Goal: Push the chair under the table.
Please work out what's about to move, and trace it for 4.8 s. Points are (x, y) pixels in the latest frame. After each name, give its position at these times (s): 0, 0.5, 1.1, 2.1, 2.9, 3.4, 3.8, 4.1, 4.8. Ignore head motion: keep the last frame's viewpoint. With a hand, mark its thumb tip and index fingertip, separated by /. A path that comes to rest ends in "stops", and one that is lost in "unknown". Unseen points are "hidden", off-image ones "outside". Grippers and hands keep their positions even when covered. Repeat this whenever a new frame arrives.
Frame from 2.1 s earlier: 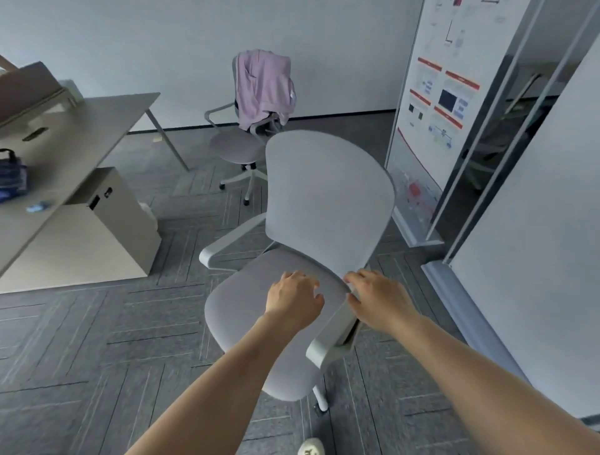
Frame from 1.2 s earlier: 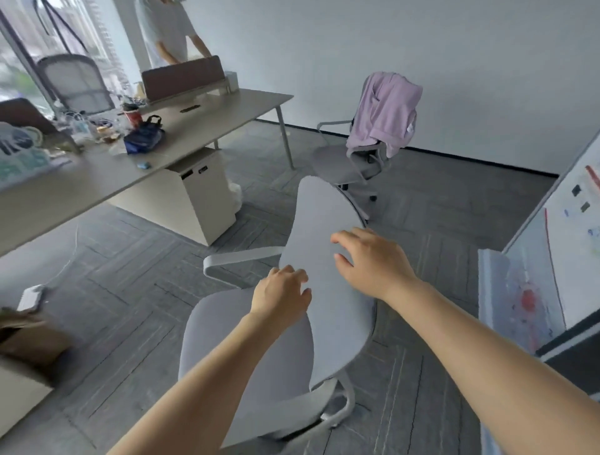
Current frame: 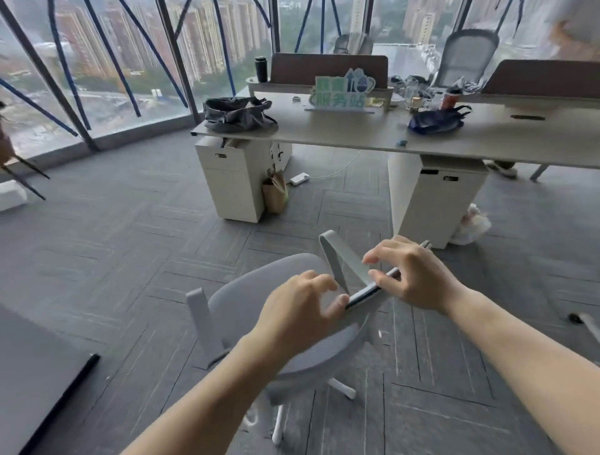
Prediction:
gray office chair: (300, 333) (305, 334) (290, 283) (306, 195) (325, 159) (325, 151) (306, 141) stops
left hand: (348, 291)/(339, 283) (334, 305)/(306, 307) (275, 231)/(255, 230) (293, 135)/(283, 135) (320, 108)/(310, 109) (319, 104)/(310, 104) (291, 87)/(287, 94) (240, 92)/(239, 96) (220, 91)/(218, 92)
right hand: (371, 270)/(366, 264) (367, 277)/(367, 279) (305, 219)/(316, 228) (314, 133)/(323, 141) (336, 101)/(343, 110) (335, 98)/(342, 105) (297, 86)/(299, 89) (248, 86)/(251, 90) (244, 94)/(247, 96)

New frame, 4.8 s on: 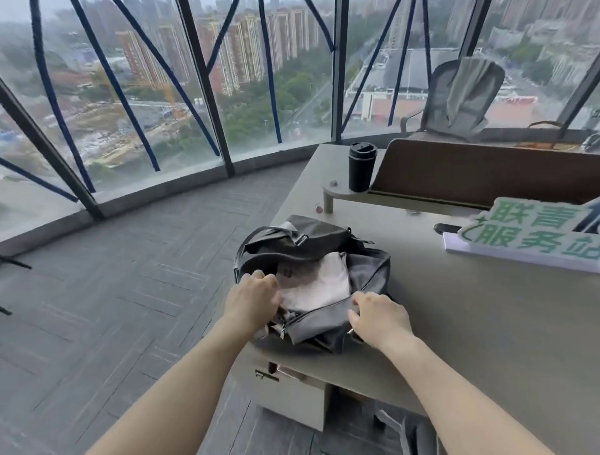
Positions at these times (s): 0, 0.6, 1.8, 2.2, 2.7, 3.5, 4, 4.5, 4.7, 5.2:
dark gray duffel bag: (312, 283) (314, 299) (294, 355) outside outside hidden hidden hidden hidden outside
left hand: (279, 288)/(273, 284) (275, 260)/(276, 242) (253, 272)/(246, 284) (247, 394)/(249, 400) outside unknown
right hand: (350, 306)/(354, 300) (357, 290)/(378, 298) (336, 339)/(325, 369) outside unknown

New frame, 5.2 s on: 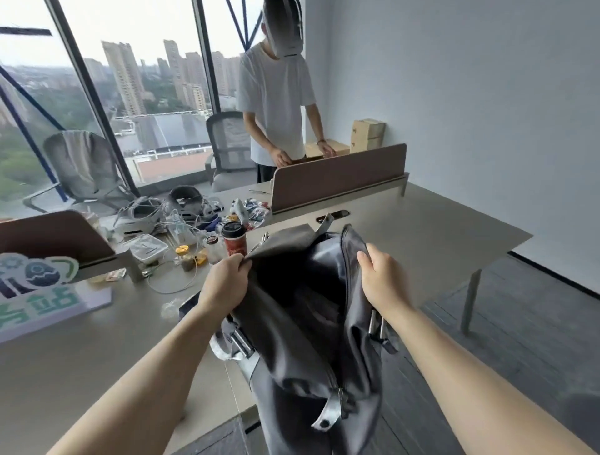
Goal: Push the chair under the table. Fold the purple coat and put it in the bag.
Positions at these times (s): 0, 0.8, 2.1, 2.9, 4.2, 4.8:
dark gray duffel bag: (307, 333) (284, 303) hidden hidden hidden hidden
left hand: (246, 260)/(244, 274) (224, 303)/(223, 310) outside outside outside outside
right hand: (364, 251)/(371, 267) (345, 275)/(348, 281) outside outside outside outside

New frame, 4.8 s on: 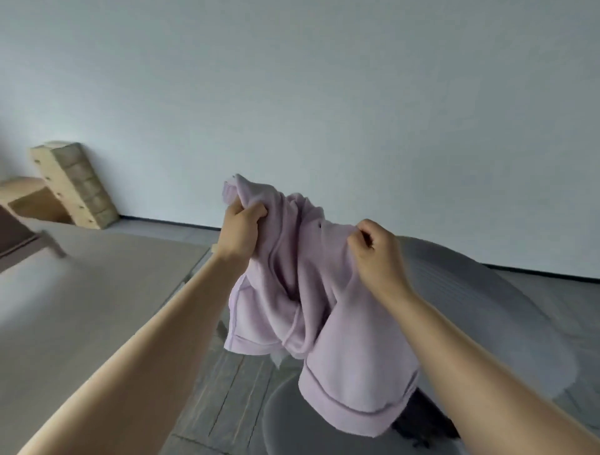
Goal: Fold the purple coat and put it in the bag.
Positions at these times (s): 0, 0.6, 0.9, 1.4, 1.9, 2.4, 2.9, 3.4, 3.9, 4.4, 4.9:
purple zip-up coat: (319, 305) outside outside outside outside outside outside outside outside outside outside
left hand: (262, 215)/(266, 208) outside outside outside outside outside outside outside outside outside outside
right hand: (356, 237)/(367, 247) outside outside outside outside/(5, 342) outside outside (33, 348)/(46, 337) (31, 354)/(27, 356) (52, 314)/(54, 313) (81, 297)/(89, 293)

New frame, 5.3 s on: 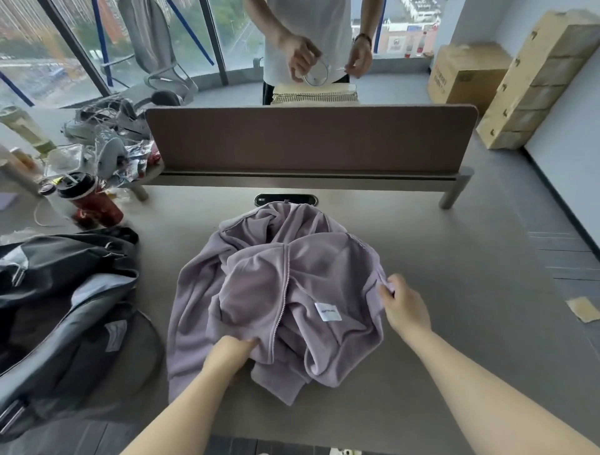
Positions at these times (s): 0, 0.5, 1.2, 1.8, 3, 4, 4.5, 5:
purple zip-up coat: (277, 291) (250, 299) (247, 302) (253, 300) (250, 299) (235, 309) (231, 311) (231, 313)
left hand: (257, 340)/(244, 357) (250, 332)/(243, 326) (273, 347)/(268, 348) (278, 359)/(270, 353) (279, 342)/(272, 338) (277, 323)/(276, 332) (275, 323)/(270, 334) (275, 337)/(269, 341)
right hand: (383, 285)/(391, 295) (287, 351)/(295, 353) (271, 375)/(274, 378) (269, 377)/(268, 378) (271, 378)/(268, 379) (278, 344)/(270, 347) (274, 343)/(265, 349) (273, 344)/(267, 353)

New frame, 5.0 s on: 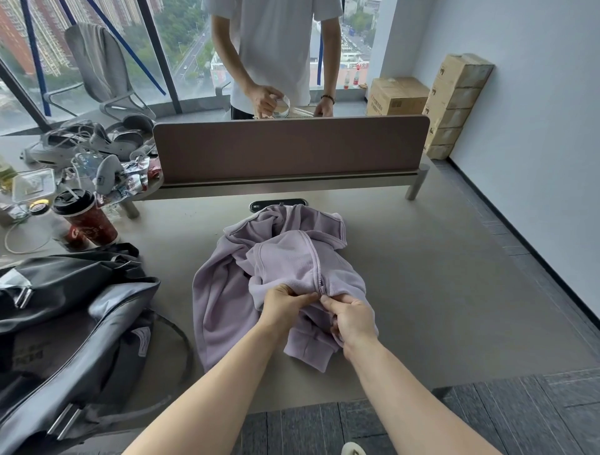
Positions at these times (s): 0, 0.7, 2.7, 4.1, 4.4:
purple zip-up coat: (281, 281) (269, 280) (313, 280) (296, 274) (291, 277)
left hand: (319, 298)/(317, 300) (303, 308)/(297, 310) (311, 245)/(305, 253) (305, 223)/(301, 226) (285, 218)/(290, 210)
right hand: (323, 300)/(323, 304) (307, 298)/(305, 304) (370, 184)/(370, 191) (325, 217)/(326, 236) (323, 226)/(319, 242)

